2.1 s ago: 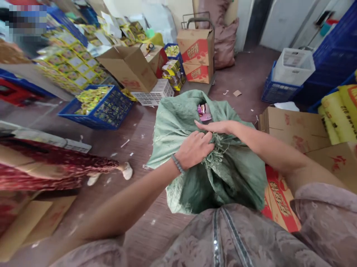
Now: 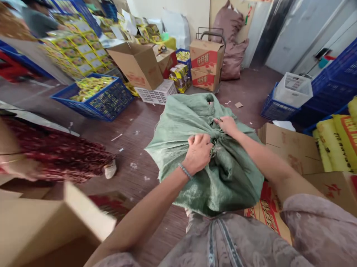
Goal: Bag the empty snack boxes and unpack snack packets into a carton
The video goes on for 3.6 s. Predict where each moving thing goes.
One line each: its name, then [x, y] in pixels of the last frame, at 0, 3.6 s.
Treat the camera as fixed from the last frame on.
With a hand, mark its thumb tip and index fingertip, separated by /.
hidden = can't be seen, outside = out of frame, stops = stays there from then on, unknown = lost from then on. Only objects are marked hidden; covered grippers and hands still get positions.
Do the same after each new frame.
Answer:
large green woven sack: [204, 152] [238, 128]
left hand: [214, 147]/[209, 151] [220, 127]/[219, 143]
right hand: [213, 118]/[218, 126] [239, 114]/[243, 116]

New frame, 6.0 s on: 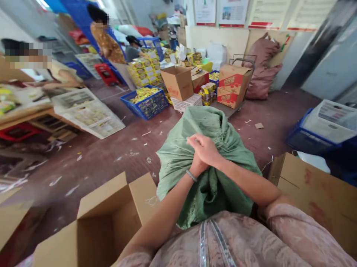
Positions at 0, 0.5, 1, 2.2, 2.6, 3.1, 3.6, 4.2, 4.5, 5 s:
large green woven sack: [205, 162] [209, 159] [211, 151] [217, 161] [214, 162] [207, 166] [210, 168] [207, 170] [206, 166] [202, 168]
right hand: [188, 138]/[189, 144] [211, 148]/[211, 149] [208, 157]/[208, 158] [210, 155]/[206, 149] [215, 139]/[210, 149] [206, 144]/[208, 156] [209, 145]/[209, 152] [205, 147]/[208, 152] [209, 147]/[212, 151] [206, 146]/[212, 151]

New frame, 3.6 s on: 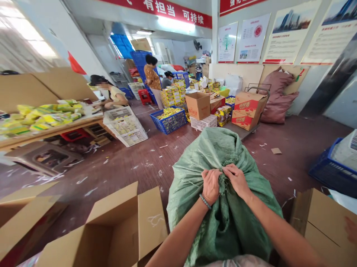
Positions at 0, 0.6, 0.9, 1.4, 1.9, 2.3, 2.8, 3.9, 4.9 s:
large green woven sack: [222, 193] [218, 194] [218, 190] [214, 191] [213, 187] [215, 186] [213, 185] [213, 187] [222, 174]
left hand: [219, 179]/[222, 174] [219, 182]/[225, 178] [218, 176]/[219, 173] [217, 176]/[217, 174] [221, 177]/[222, 173] [223, 176]/[223, 172] [224, 177]/[219, 180] [223, 173]/[223, 184] unknown
right hand: [223, 167]/[222, 175] [219, 169]/[221, 174] [222, 169]/[225, 174] [219, 168]/[225, 174] [224, 161]/[227, 164] [223, 170]/[228, 172] [226, 165]/[228, 168] [219, 163]/[228, 169] [219, 161]/[224, 162]

